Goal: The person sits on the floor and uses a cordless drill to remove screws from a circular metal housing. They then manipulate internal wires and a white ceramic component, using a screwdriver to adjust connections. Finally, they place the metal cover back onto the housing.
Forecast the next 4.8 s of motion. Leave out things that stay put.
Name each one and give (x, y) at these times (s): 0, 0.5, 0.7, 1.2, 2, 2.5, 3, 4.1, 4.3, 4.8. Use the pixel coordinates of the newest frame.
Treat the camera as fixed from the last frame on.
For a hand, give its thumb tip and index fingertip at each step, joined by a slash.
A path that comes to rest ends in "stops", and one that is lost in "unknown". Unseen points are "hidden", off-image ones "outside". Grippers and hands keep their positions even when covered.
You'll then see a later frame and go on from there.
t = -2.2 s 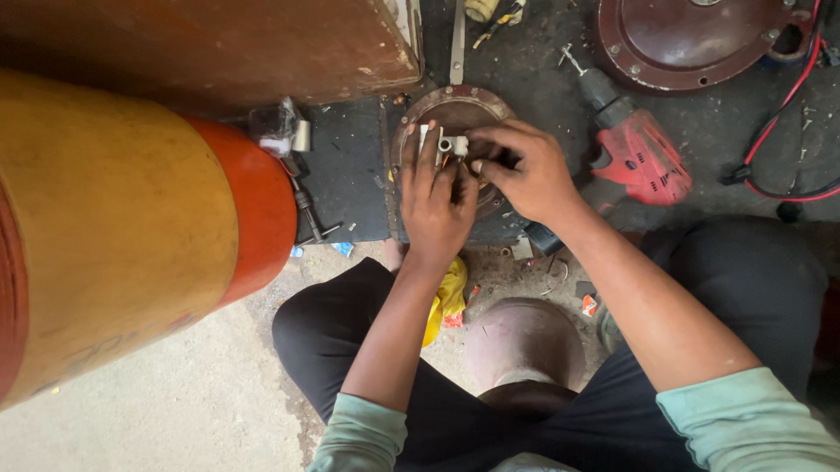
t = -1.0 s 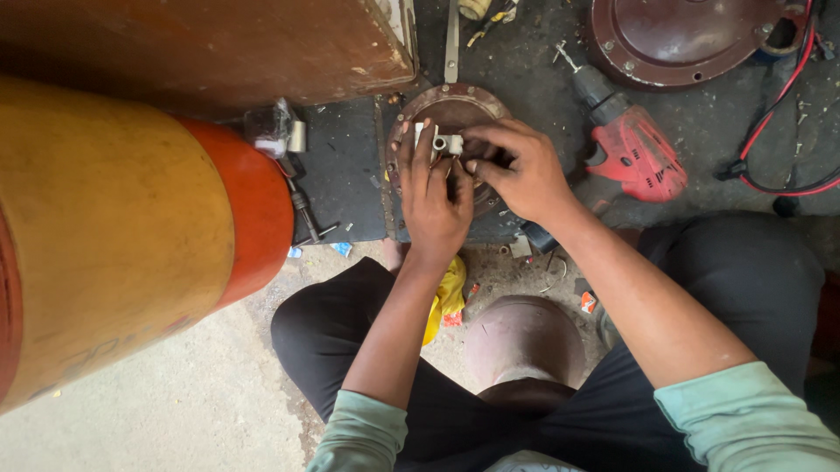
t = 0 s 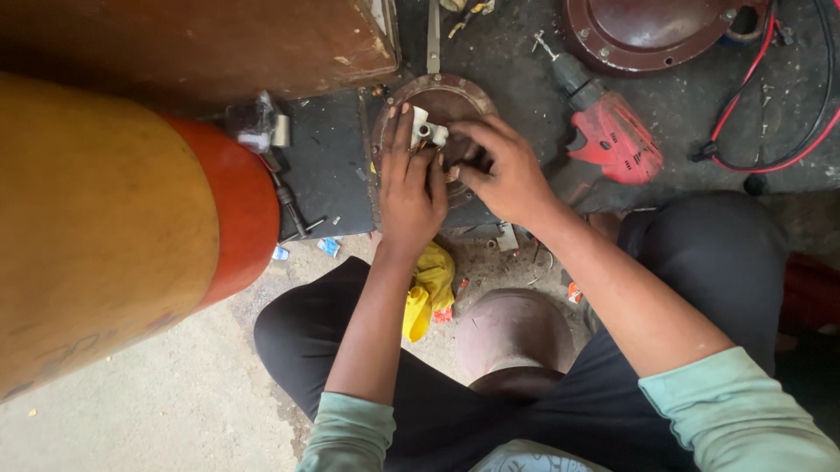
right hand: (460, 171)/(453, 127) (464, 173)/(456, 126) (465, 176)/(456, 128) (464, 175)/(456, 130) (465, 173)/(458, 132) (466, 173)/(457, 135) (464, 171)/(456, 132) (466, 169)/(459, 131) (467, 169)/(458, 133) (465, 167)/(467, 139)

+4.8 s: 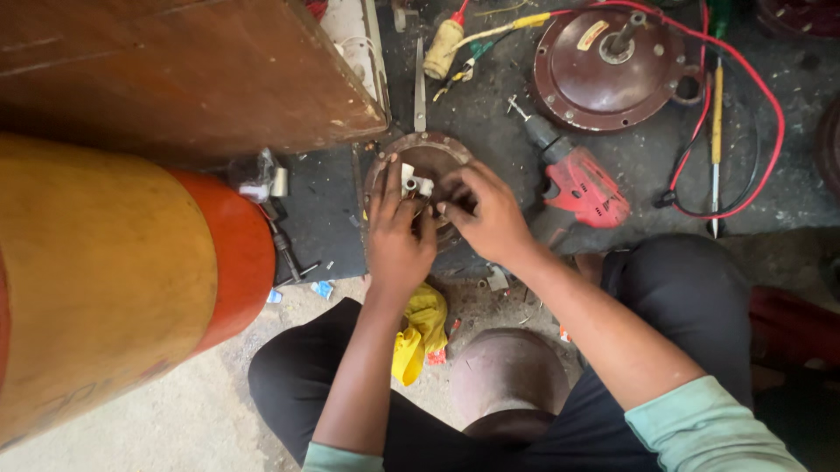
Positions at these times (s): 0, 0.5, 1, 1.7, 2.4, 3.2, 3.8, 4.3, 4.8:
left hand: (424, 210)/(422, 204) (415, 216)/(419, 208) (412, 218)/(419, 206) (409, 217)/(416, 201) (403, 220)/(412, 204) (404, 217)/(413, 201) (413, 215)/(410, 202) (420, 213)/(412, 206) (423, 210)/(413, 205)
right hand: (445, 209)/(446, 185) (434, 220)/(430, 203) (441, 206)/(443, 205) (443, 211)/(433, 189) (437, 199)/(438, 219) (431, 214)/(427, 201) (448, 213)/(436, 178) (449, 214)/(436, 184) (446, 213)/(436, 186)

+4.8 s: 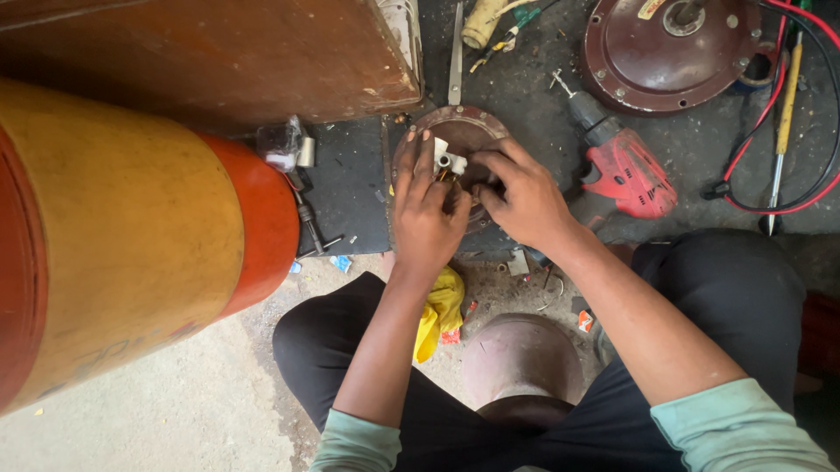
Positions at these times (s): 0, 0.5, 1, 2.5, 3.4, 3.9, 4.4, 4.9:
left hand: (459, 186)/(449, 179) (463, 184)/(451, 181) (460, 184)/(448, 183) (462, 182)/(453, 176) (444, 193)/(433, 191) (458, 153)/(429, 139) (460, 157)/(436, 128) (422, 178)/(427, 153)
right hand: (483, 190)/(474, 161) (485, 190)/(474, 159) (485, 192)/(474, 161) (484, 191)/(475, 159) (477, 191)/(471, 174) (501, 177)/(505, 142) (490, 182)/(508, 134) (488, 170)/(496, 138)

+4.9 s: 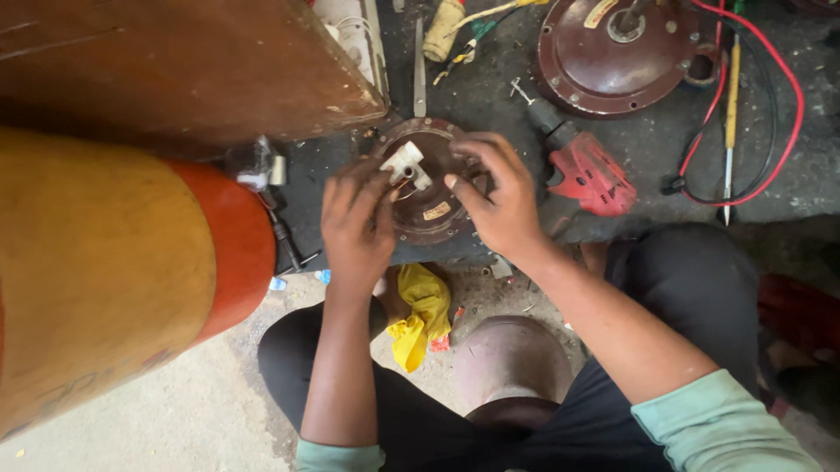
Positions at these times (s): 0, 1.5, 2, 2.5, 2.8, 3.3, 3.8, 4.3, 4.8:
thin yellow and white wires: (404, 191) (391, 189) (397, 183) (390, 183) (390, 184) (395, 180) (393, 178) (386, 183) (381, 184)
left hand: (387, 193)/(389, 169) (366, 193)/(366, 180) (376, 176)/(371, 188) (364, 195)/(374, 169) (372, 180)/(366, 176) (379, 175)/(372, 189) (385, 166)/(384, 161) (360, 181)/(364, 170) (360, 191)/(357, 178)
right hand: (452, 181)/(457, 150) (456, 168)/(456, 146) (453, 170)/(454, 149) (450, 170)/(450, 149) (449, 171)/(449, 147) (441, 176)/(440, 153) (441, 175)/(442, 152) (448, 181)/(437, 174) (415, 207)/(412, 188)

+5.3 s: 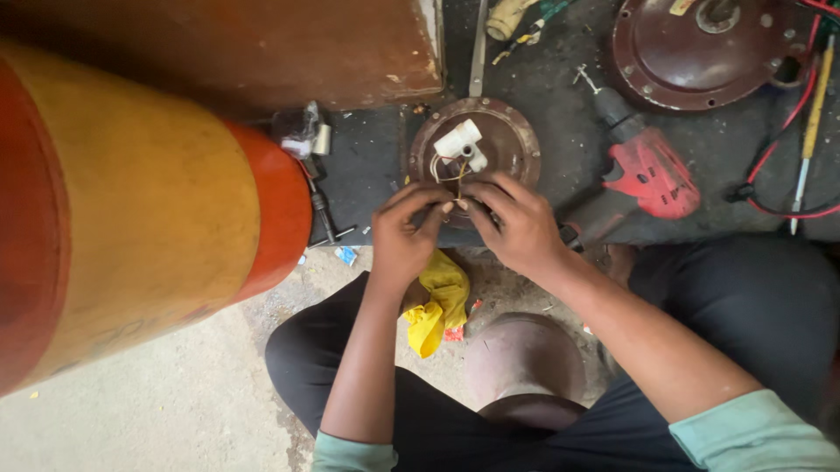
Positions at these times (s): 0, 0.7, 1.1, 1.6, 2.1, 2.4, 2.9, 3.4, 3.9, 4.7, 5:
left hand: (445, 206)/(448, 195) (448, 204)/(458, 190) (451, 204)/(463, 189) (453, 202)/(464, 187) (452, 204)/(463, 189) (453, 206)/(464, 187) (450, 205)/(461, 189) (448, 205)/(460, 190) (448, 201)/(452, 163) (455, 182)/(459, 163) (456, 186)/(460, 169)
right hand: (469, 204)/(468, 187) (474, 208)/(479, 198) (481, 200)/(483, 202) (483, 198)/(484, 204) (479, 211)/(479, 196) (487, 192)/(484, 206) (483, 206)/(481, 187) (494, 212)/(473, 197) (485, 191)/(487, 169) (489, 192)/(492, 158) (486, 192)/(490, 156)

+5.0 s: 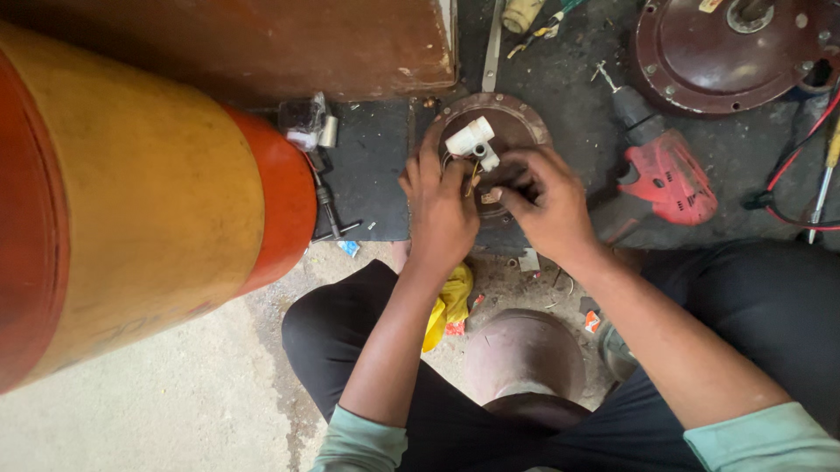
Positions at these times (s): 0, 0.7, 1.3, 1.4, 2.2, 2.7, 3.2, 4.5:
left hand: (466, 189)/(471, 171) (473, 187)/(470, 167) (476, 184)/(471, 168) (477, 183)/(472, 166) (480, 179)/(474, 164) (477, 181)/(474, 166) (460, 197)/(459, 162) (472, 188)/(455, 156)

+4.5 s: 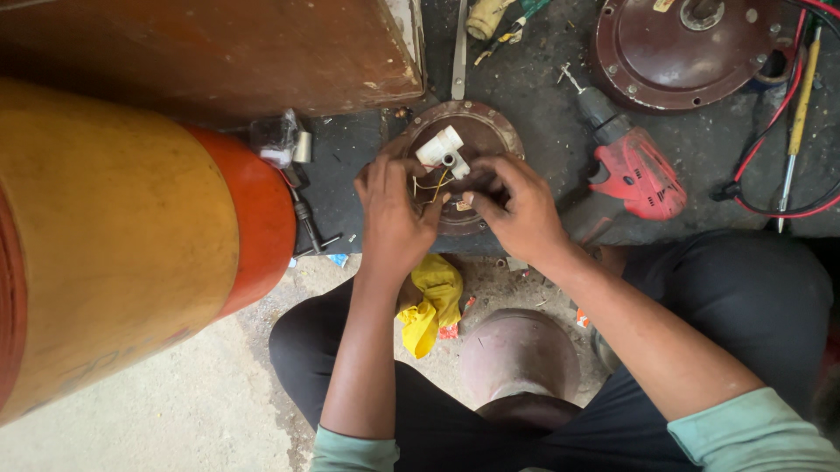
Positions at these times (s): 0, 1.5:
left hand: (441, 199)/(420, 169) (425, 207)/(395, 138)

